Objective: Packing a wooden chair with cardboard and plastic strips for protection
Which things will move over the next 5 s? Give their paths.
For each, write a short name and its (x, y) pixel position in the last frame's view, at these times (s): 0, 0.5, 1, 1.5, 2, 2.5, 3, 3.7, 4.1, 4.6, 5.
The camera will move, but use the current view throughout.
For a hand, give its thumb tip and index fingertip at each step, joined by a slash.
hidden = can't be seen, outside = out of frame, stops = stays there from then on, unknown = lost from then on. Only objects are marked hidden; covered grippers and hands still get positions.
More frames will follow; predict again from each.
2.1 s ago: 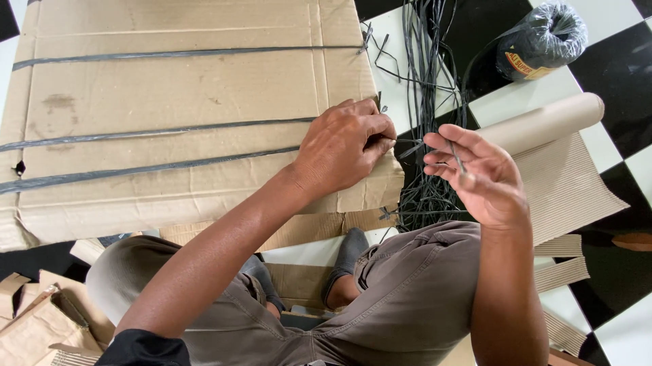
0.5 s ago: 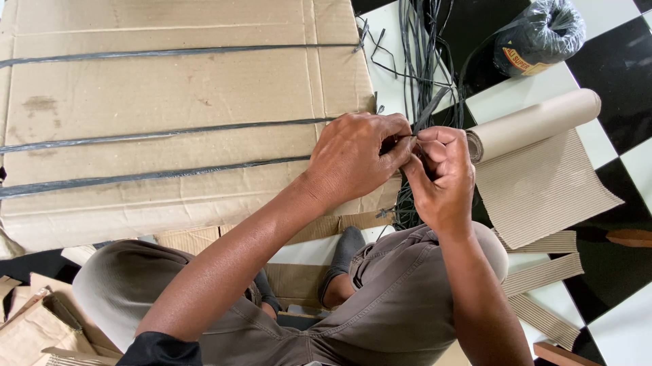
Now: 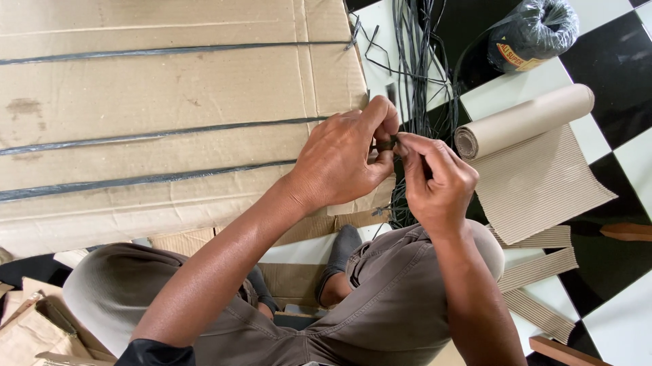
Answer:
black plastic strip: (209, 173) (210, 171) (208, 173) (208, 173) (207, 177) (208, 178) (208, 178) (212, 185) (209, 185) stops
left hand: (383, 155)/(389, 131) (379, 149)/(392, 132) (397, 154)/(400, 152) (385, 137)/(384, 144) (381, 134)/(386, 149) (388, 170)/(384, 143) (388, 161)/(388, 162) (381, 156)/(373, 159) (382, 157)/(373, 159) (388, 158)/(375, 158) (383, 162)/(372, 160)
right hand: (410, 142)/(402, 139) (404, 153)/(394, 159) (412, 142)/(400, 151) (386, 135)/(386, 133) (375, 141)/(375, 137) (384, 154)/(378, 144) (375, 150)/(375, 149) (410, 172)/(392, 159) (399, 180)/(396, 165) (388, 176)/(387, 177) (401, 165)/(401, 166)

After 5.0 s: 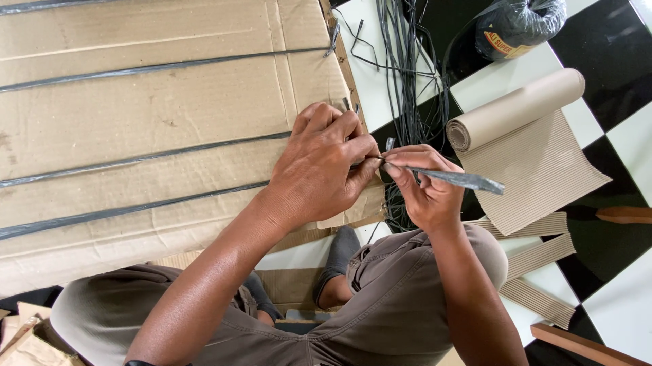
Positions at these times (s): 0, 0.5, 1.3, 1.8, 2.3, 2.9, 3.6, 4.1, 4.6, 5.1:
left hand: (374, 163)/(362, 161) (365, 168)/(365, 167) (368, 169)/(371, 165) (370, 164)/(366, 164) (367, 163)/(361, 161) (372, 161)/(363, 162) (385, 160)/(373, 165) (376, 159)/(369, 169) (373, 167)/(372, 172) (352, 167)/(351, 167)
right hand: (392, 164)/(392, 166) (390, 161)/(389, 161) (393, 160)/(390, 177) (387, 166)/(390, 181) (388, 172)/(387, 186) (386, 153)/(386, 145) (405, 144)/(388, 155) (382, 147)/(401, 176) (370, 157)/(387, 178) (404, 142)/(396, 141)

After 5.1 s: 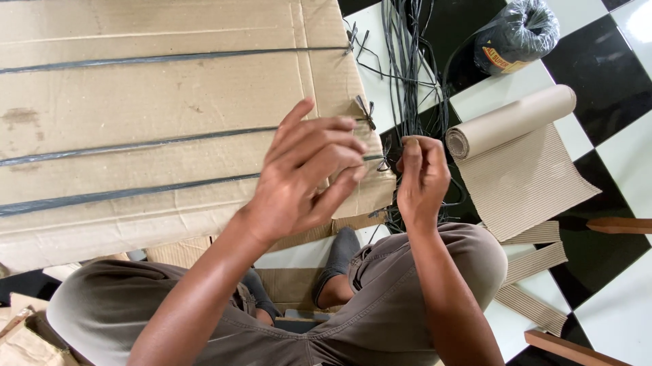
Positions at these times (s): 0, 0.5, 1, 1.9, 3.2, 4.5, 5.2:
wooden chair wrapped in cardboard: (178, 106) (169, 104) (187, 108) (213, 76) (202, 53) (218, 72) (226, 67)
left hand: (361, 165)/(361, 165) (98, 194)/(96, 200) (6, 136)/(7, 136) (45, 89)/(52, 111) outside/(16, 97) (100, 160)/(123, 142) (134, 134)/(146, 127)
right hand: (410, 144)/(402, 144) (341, 206)/(348, 180) (351, 204)/(354, 171) (391, 106)/(394, 65) (248, 130)/(269, 68) (326, 71)/(329, 25) (290, 131)/(349, 99)

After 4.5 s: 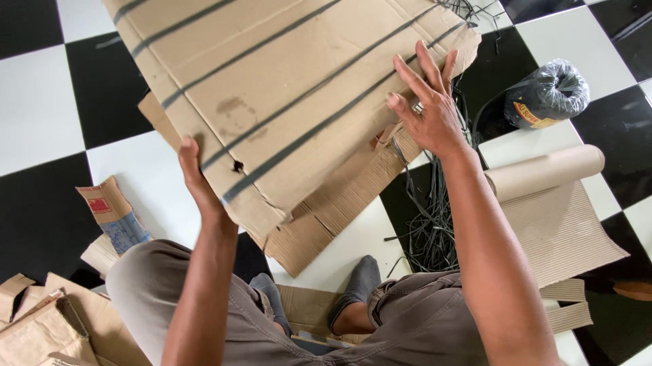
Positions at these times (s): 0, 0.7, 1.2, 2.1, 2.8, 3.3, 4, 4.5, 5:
wooden chair wrapped in cardboard: (295, 86) (305, 84) (298, 81) (282, 60) (269, 68) (273, 71) (278, 83) stops
left hand: (191, 145)/(195, 134) (213, 127)/(213, 124) (161, 63)/(171, 61) (199, 61)/(213, 63) (203, 116)/(216, 110) (220, 128)/(221, 126) (226, 145)/(224, 154) (276, 182)/(250, 166) (293, 251)/(283, 226)
right hand: (389, 99)/(393, 62) (356, 145)/(403, 126) (361, 147)/(394, 113) (403, 51)/(404, 38) (401, 59)/(398, 47) (399, 54)/(402, 40) (412, 74)/(412, 56) (330, 127)/(328, 115) (258, 210)/(247, 198)

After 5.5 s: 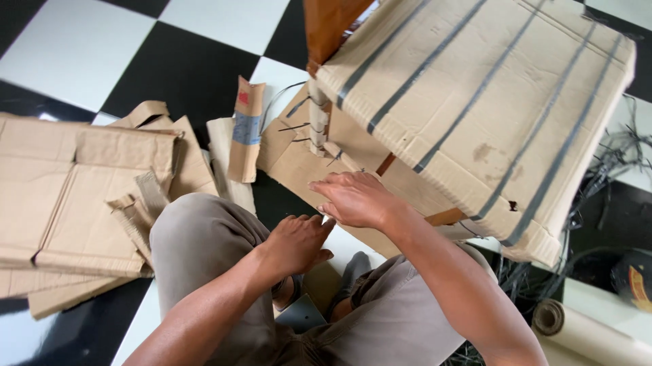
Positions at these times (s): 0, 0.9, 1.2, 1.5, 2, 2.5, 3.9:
bunch of narrow cardboard pieces: (141, 213) (177, 213) (204, 232) (214, 213) (230, 206) (258, 189) (284, 186)
large folded cardboard with blue and red label: (71, 198) (71, 198) (71, 198) (71, 198) (71, 198) (71, 198) (160, 172)
left hand: (326, 252)/(325, 225) (201, 220)/(194, 218) (229, 241)/(210, 235) (232, 236)/(232, 227) (242, 230)/(211, 224) (279, 215)/(264, 217) (257, 242)/(253, 245)
right hand: (323, 208)/(315, 190) (303, 209)/(301, 203) (311, 224)/(314, 224) (316, 227)/(326, 232) (324, 230)/(331, 235) (362, 239)/(366, 244) (302, 222)/(302, 222)

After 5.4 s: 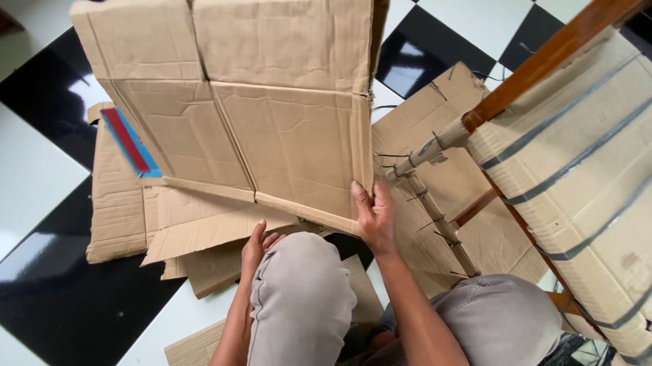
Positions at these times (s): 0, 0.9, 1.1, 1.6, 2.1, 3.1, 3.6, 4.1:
large folded cardboard with blue and red label: (234, 107) (450, 177) (490, 185) (510, 116) (505, 77) hidden hidden hidden
left hand: (260, 222)/(264, 233) (274, 190)/(270, 149) (379, 229)/(366, 163) (452, 245)/(455, 181) (429, 242)/(440, 169) outside unknown
right hand: (356, 186)/(356, 173) (443, 300)/(448, 282) (459, 305)/(459, 290) (457, 248)/(467, 211) (462, 243)/(466, 198) unknown

